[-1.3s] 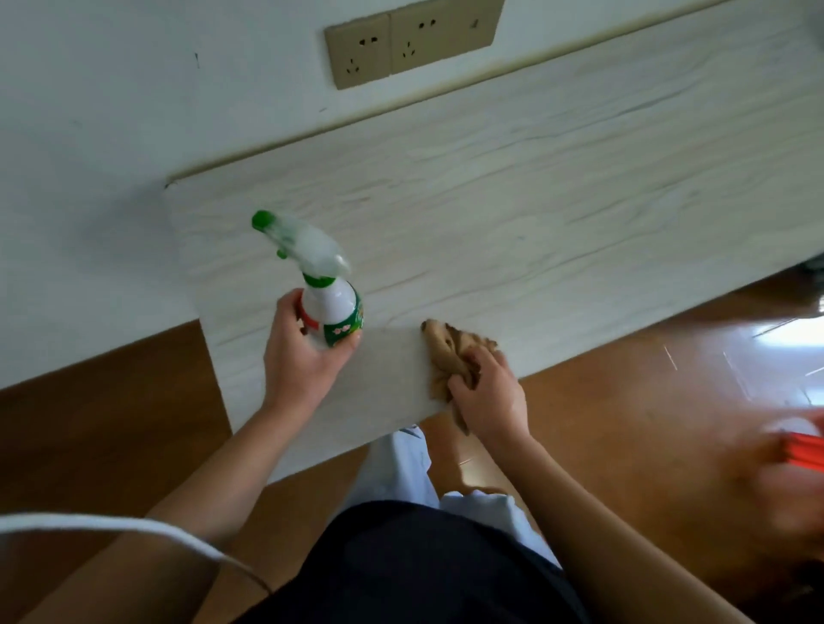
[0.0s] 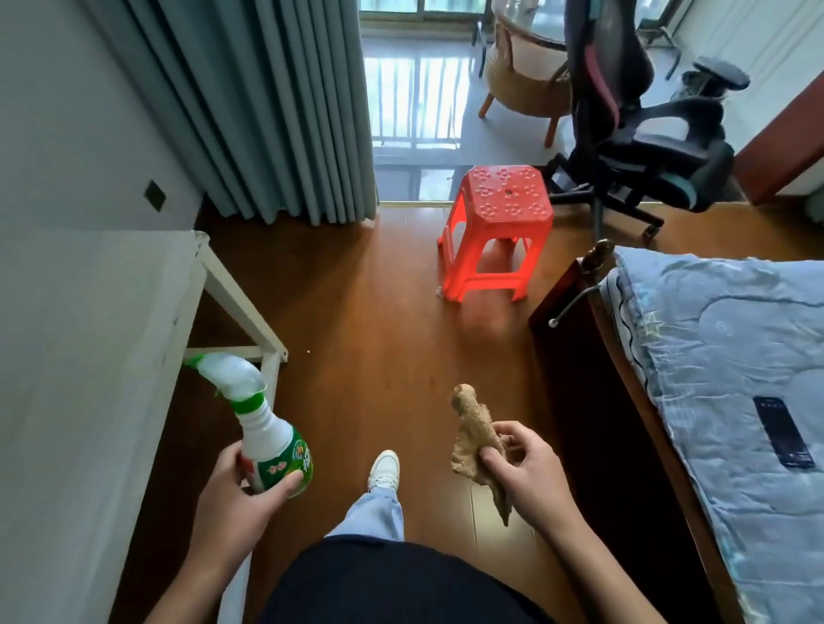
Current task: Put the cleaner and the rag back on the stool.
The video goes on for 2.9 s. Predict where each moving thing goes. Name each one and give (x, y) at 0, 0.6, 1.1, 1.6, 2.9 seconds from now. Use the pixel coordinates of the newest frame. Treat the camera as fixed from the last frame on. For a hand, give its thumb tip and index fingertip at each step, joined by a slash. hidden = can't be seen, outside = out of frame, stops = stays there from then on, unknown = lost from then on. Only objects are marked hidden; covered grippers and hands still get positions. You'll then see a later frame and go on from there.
white and green spray bottle: (261, 431) (425, 218) (402, 146) (458, 83) (540, 123)
brown rag: (478, 444) (571, 310) (520, 170) (539, 146) (535, 160)
left hand: (302, 480)/(268, 440) (440, 258)/(422, 226) (425, 179)/(401, 158) (462, 108)/(453, 92) (523, 124)/(536, 120)
right hand: (482, 454)/(483, 438) (569, 321)/(575, 311) (524, 177)/(525, 169) (538, 149)/(543, 145) (534, 157)/(540, 164)

